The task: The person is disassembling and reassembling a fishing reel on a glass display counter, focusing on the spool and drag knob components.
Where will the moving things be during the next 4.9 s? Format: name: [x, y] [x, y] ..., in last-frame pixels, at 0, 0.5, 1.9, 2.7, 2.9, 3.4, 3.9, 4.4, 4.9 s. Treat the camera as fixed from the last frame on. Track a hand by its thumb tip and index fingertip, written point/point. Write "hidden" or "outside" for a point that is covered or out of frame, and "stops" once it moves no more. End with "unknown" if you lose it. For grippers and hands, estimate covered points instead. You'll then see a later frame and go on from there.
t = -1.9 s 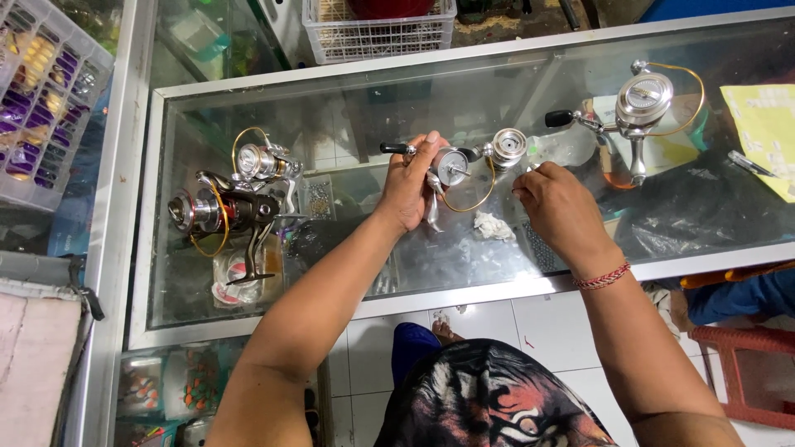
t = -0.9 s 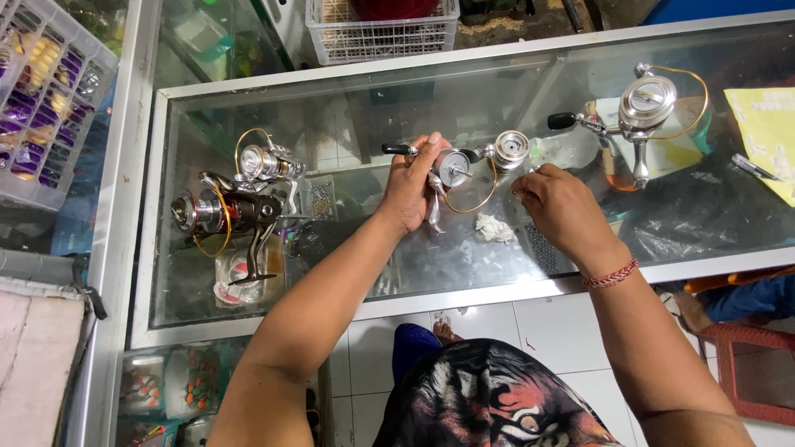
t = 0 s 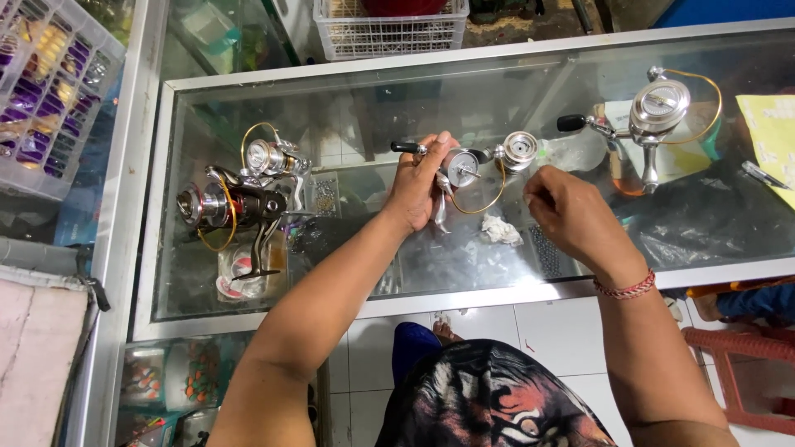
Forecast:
small silver drag knob: hidden hidden hidden [551, 185] [553, 180] [490, 175] [472, 166] [477, 165] [562, 189]
right hand: [531, 202]/[532, 198] [489, 183]/[487, 175] [509, 170]/[502, 161] [548, 192]/[545, 180] [546, 187]/[550, 174] [479, 182]/[478, 161] [475, 176]/[469, 167] [473, 170]/[476, 154] [546, 192]/[551, 172]

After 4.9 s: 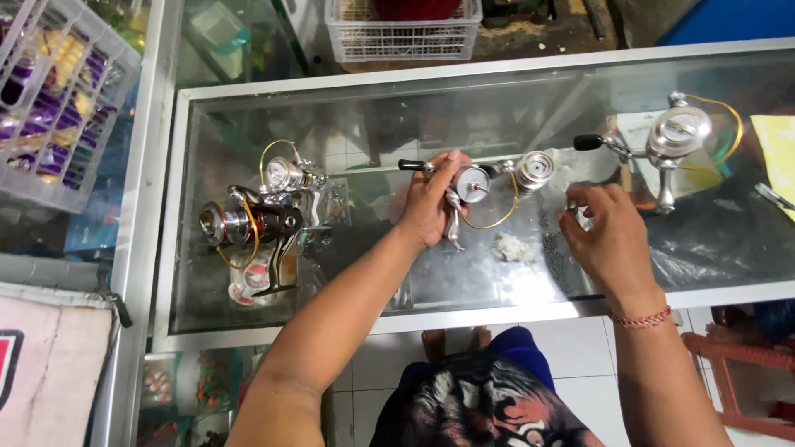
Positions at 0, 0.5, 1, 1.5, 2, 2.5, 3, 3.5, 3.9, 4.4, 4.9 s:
silver and gold reel spool: [535, 169] [535, 169] [560, 160] [506, 196] [497, 197] [495, 194] [495, 191] [497, 192] [542, 170] [532, 174] [527, 181]
left hand: [457, 155]/[468, 166] [460, 151]/[474, 161] [458, 151]/[474, 160] [465, 153]/[479, 164] [466, 151]/[481, 161] [463, 150]/[478, 161] [463, 149]/[476, 161] [462, 151]/[475, 161] [467, 158]/[462, 151] [488, 179]/[458, 160] [495, 190]/[458, 165]
right hand: [564, 216]/[569, 196] [552, 191]/[563, 175] [541, 174]/[560, 136] [493, 217]/[507, 176] [484, 219]/[497, 179] [493, 216]/[496, 173] [492, 217]/[509, 172] [492, 215]/[508, 171] [561, 180]/[556, 153] [574, 170]/[557, 179] [561, 177]/[540, 173]

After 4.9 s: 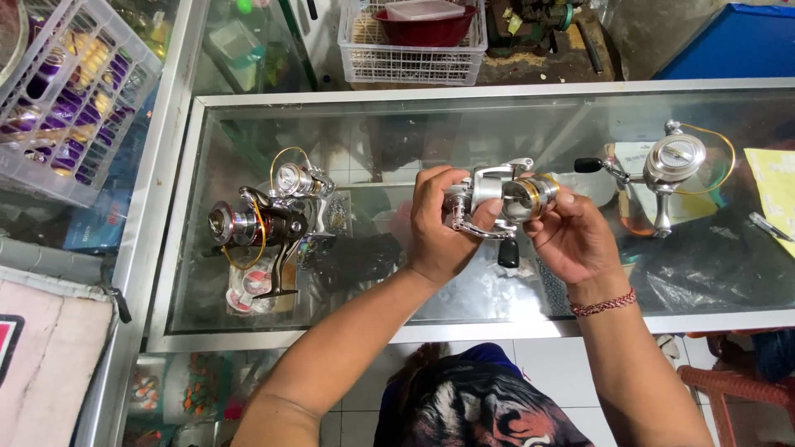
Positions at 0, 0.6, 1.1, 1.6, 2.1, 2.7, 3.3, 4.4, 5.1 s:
silver spinning reel body with gold bail: [478, 195] [467, 204] [466, 208] [466, 209] [465, 212] [462, 212] [463, 215] [469, 214] [459, 210]
silver and gold reel spool: [528, 197] [500, 207] [497, 215] [495, 214] [494, 219] [488, 220] [489, 224] [499, 221] [482, 211]
left hand: [498, 202]/[464, 176] [463, 169]/[477, 182] [465, 171]/[483, 188] [467, 171]/[481, 188] [470, 174]/[484, 191] [470, 173]/[482, 192] [473, 175]/[484, 194] [482, 174]/[489, 192] [469, 172]/[480, 190]
right hand: [561, 194]/[541, 190] [503, 236]/[524, 191] [504, 238]/[511, 198] [496, 235]/[511, 206] [491, 242]/[500, 205] [486, 241]/[497, 207] [497, 228]/[513, 218] [487, 237]/[521, 215] [654, 408]/[635, 393]

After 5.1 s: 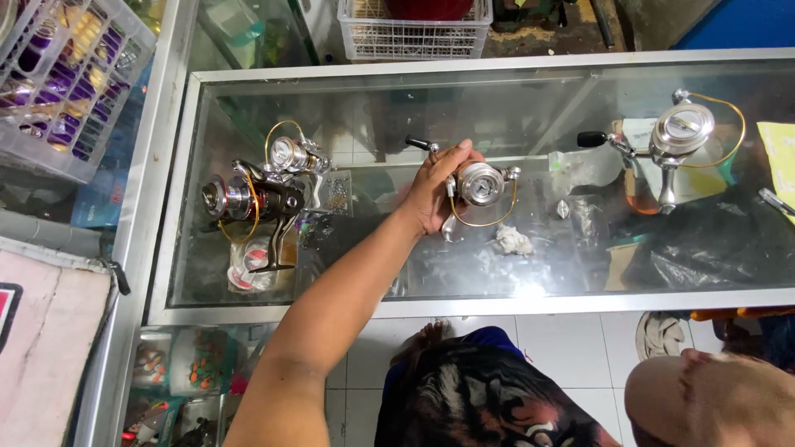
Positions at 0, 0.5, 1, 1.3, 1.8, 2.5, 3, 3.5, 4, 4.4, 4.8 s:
small silver drag knob: [563, 210] [563, 210] [555, 206] [552, 205] [515, 192] [505, 191] [497, 193] [511, 192] stops
right hand: [645, 371]/[626, 358] [628, 322]/[655, 342] [560, 221]/[546, 201] [536, 218]/[552, 191] [500, 198]/[512, 179] [497, 196]/[493, 182] [493, 202]/[495, 190] [500, 205]/[507, 189] [502, 203]/[516, 187] [500, 200]/[505, 190] [501, 202]/[514, 190]

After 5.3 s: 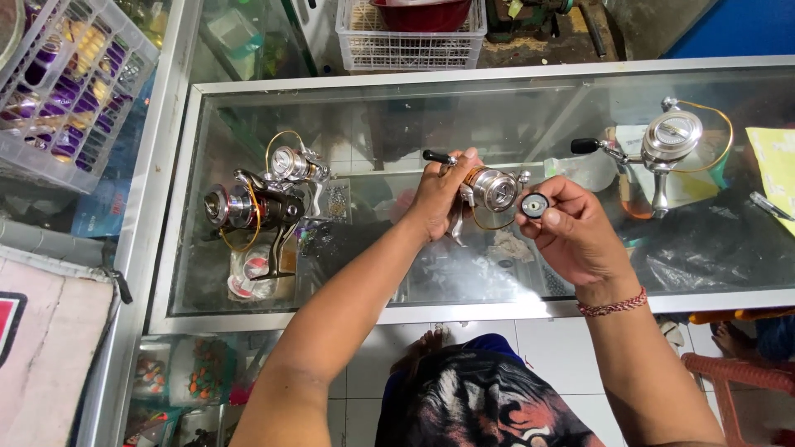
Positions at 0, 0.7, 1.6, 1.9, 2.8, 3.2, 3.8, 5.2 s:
small silver drag knob: [534, 205] hidden hidden [532, 225] [524, 188] [503, 189] [499, 187] [496, 186]
right hand: [541, 213]/[538, 201] [462, 270]/[449, 258] [465, 271]/[459, 259] [505, 239]/[514, 213] [520, 197]/[520, 176] [503, 192]/[494, 186] [499, 199]/[500, 191] [503, 193]/[497, 191]

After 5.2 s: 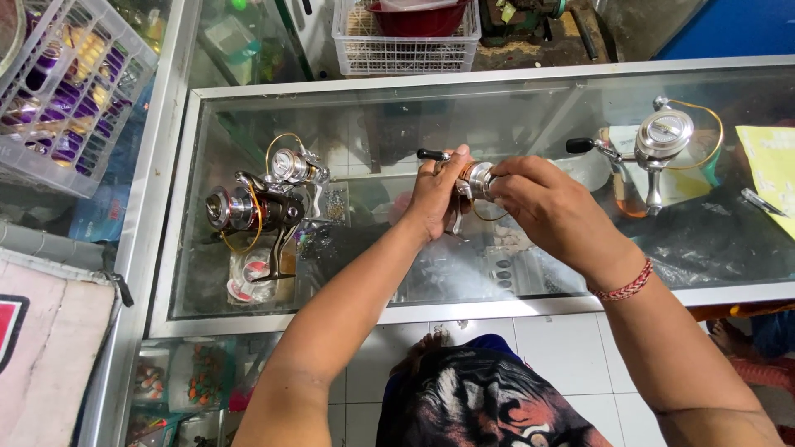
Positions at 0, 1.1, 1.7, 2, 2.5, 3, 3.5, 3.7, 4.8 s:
right hand: [501, 191]/[494, 190] [503, 199]/[509, 182] [502, 196]/[508, 190] [496, 198]/[504, 191] [506, 184]/[525, 195] [507, 180]/[521, 192] [505, 191]/[521, 214] [512, 197]/[515, 196] [489, 209]/[499, 184]

